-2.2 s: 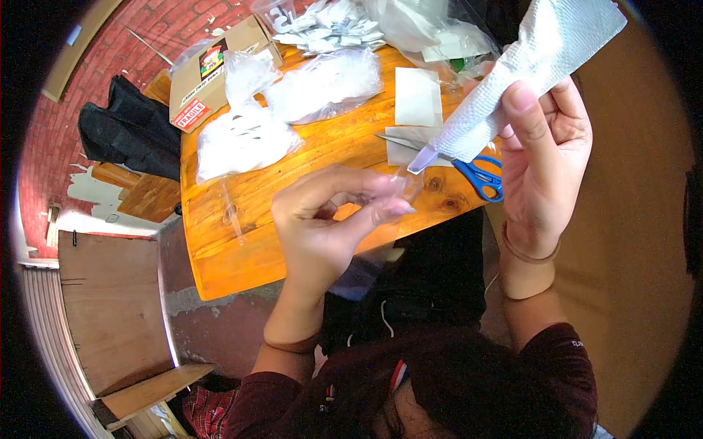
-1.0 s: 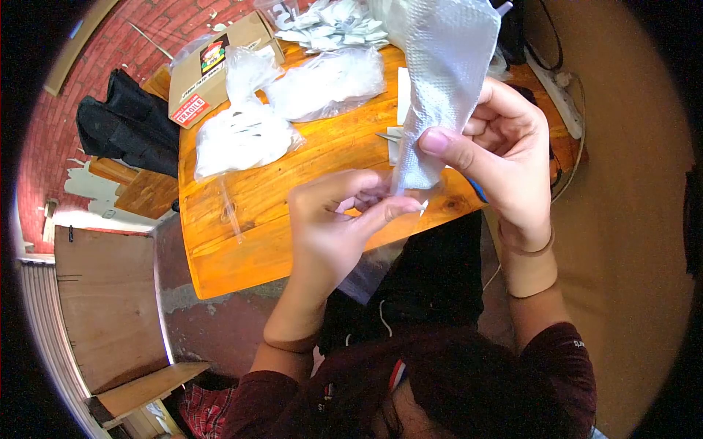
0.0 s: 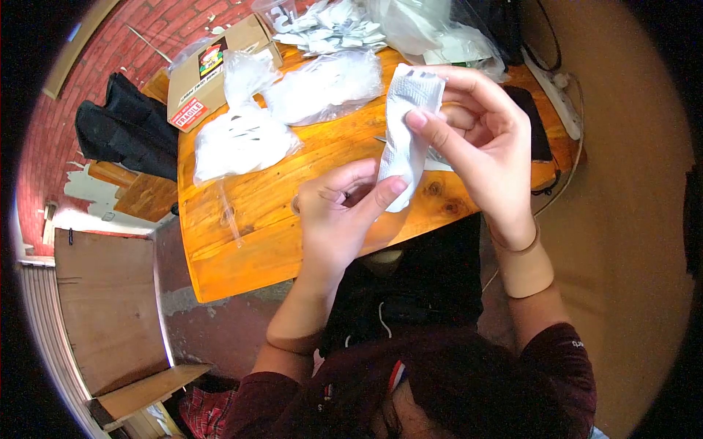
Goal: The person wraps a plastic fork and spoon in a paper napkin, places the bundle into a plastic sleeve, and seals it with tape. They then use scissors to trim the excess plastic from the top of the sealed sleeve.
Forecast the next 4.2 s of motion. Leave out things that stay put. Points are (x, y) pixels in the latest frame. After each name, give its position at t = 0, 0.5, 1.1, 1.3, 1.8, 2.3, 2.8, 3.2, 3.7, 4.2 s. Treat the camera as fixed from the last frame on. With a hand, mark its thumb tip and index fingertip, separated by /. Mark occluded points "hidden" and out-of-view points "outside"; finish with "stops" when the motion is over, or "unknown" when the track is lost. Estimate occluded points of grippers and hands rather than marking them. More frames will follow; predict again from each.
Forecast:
napkin-wrapped plastic cutlery: (404, 143) (400, 156) (398, 166) (392, 176) (400, 206) (410, 206) (416, 202) (420, 200) (380, 169) (359, 168)
clear plastic sleeve: (387, 214) (389, 202) (389, 198) (388, 197) (402, 214) (412, 210) (417, 200) (421, 191) (379, 159) (359, 168)
left hand: (402, 184)/(396, 169) (401, 182)/(379, 139) (398, 183)/(365, 126) (398, 182)/(364, 123) (392, 180)/(381, 139) (392, 176)/(386, 158) (401, 206)/(398, 187) (385, 147)/(387, 135) (357, 85)/(341, 84) (387, 311)/(375, 284)
right hand: (415, 118)/(417, 75) (410, 138)/(415, 91) (416, 145)/(414, 109) (413, 155)/(403, 126) (418, 167)/(412, 149) (421, 169)/(419, 161) (417, 181)/(411, 168) (402, 204)/(380, 150) (362, 137)/(350, 134) (378, 223)/(351, 211)

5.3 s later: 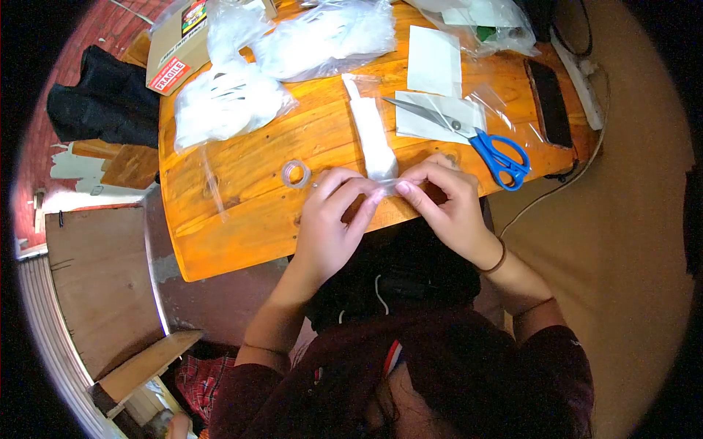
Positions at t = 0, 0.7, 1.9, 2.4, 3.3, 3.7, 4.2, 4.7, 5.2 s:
small roll of clear tape: (295, 173) (295, 173) (381, 191) (398, 214) (357, 188) (342, 185) (362, 193) (363, 198) (302, 187)
blue-handled scissors: (470, 134) (470, 134) (470, 134) (470, 134) (471, 138) (489, 161) (479, 180) (475, 186) (472, 134)
left hand: (376, 198)/(371, 190) (365, 168)/(359, 177) (392, 210)/(364, 201) (425, 220)/(398, 167) (384, 195)/(362, 145) (366, 190)/(345, 144) (390, 206)/(376, 160) (393, 216)/(383, 159) (335, 193)/(310, 135)
right hand: (402, 188)/(405, 183) (390, 158)/(401, 163) (396, 176)/(398, 168) (419, 177)/(423, 160) (510, 181)/(505, 163) (537, 212)/(514, 176) (533, 231)/(510, 192) (528, 221)/(512, 198) (502, 182)/(500, 160)

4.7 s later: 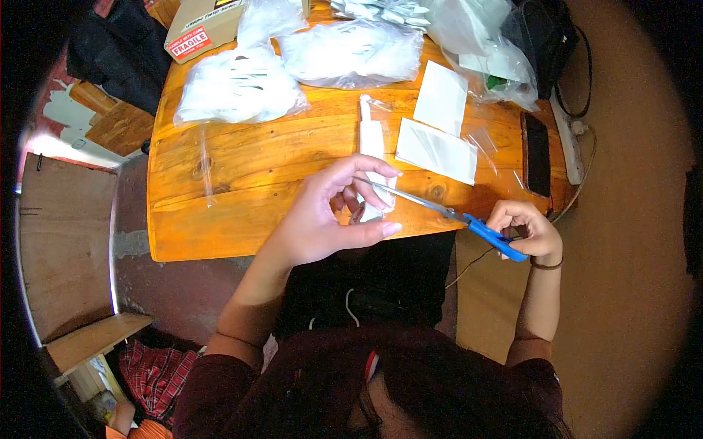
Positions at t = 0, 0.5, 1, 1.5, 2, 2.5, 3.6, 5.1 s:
napkin-wrapped plastic cutlery: (372, 151) (372, 151) (379, 160) (374, 160) (377, 153) (397, 142) (407, 149) (420, 166)
clear plastic sleeve: (375, 151) (375, 151) (380, 160) (375, 160) (378, 153) (399, 140) (409, 147) (422, 164)
small roll of clear tape: (365, 209) (304, 188) hidden hidden hidden hidden (316, 160) (316, 160)
blue-handled scissors: (459, 217) (463, 171) stops
left hand: (389, 231)/(389, 177) (333, 200)/(324, 140) (393, 259)/(391, 181) (372, 206)/(353, 150) (378, 199)/(357, 135) (325, 151)/(306, 115) (410, 213)/(395, 189) (408, 231)/(400, 203)
right hand: (504, 254)/(491, 232) (484, 218)/(485, 198) (394, 190)/(399, 171) (405, 186)/(449, 127) (384, 184)/(429, 131) (400, 175)/(451, 123) (474, 168)/(496, 132) (426, 191)/(487, 117)

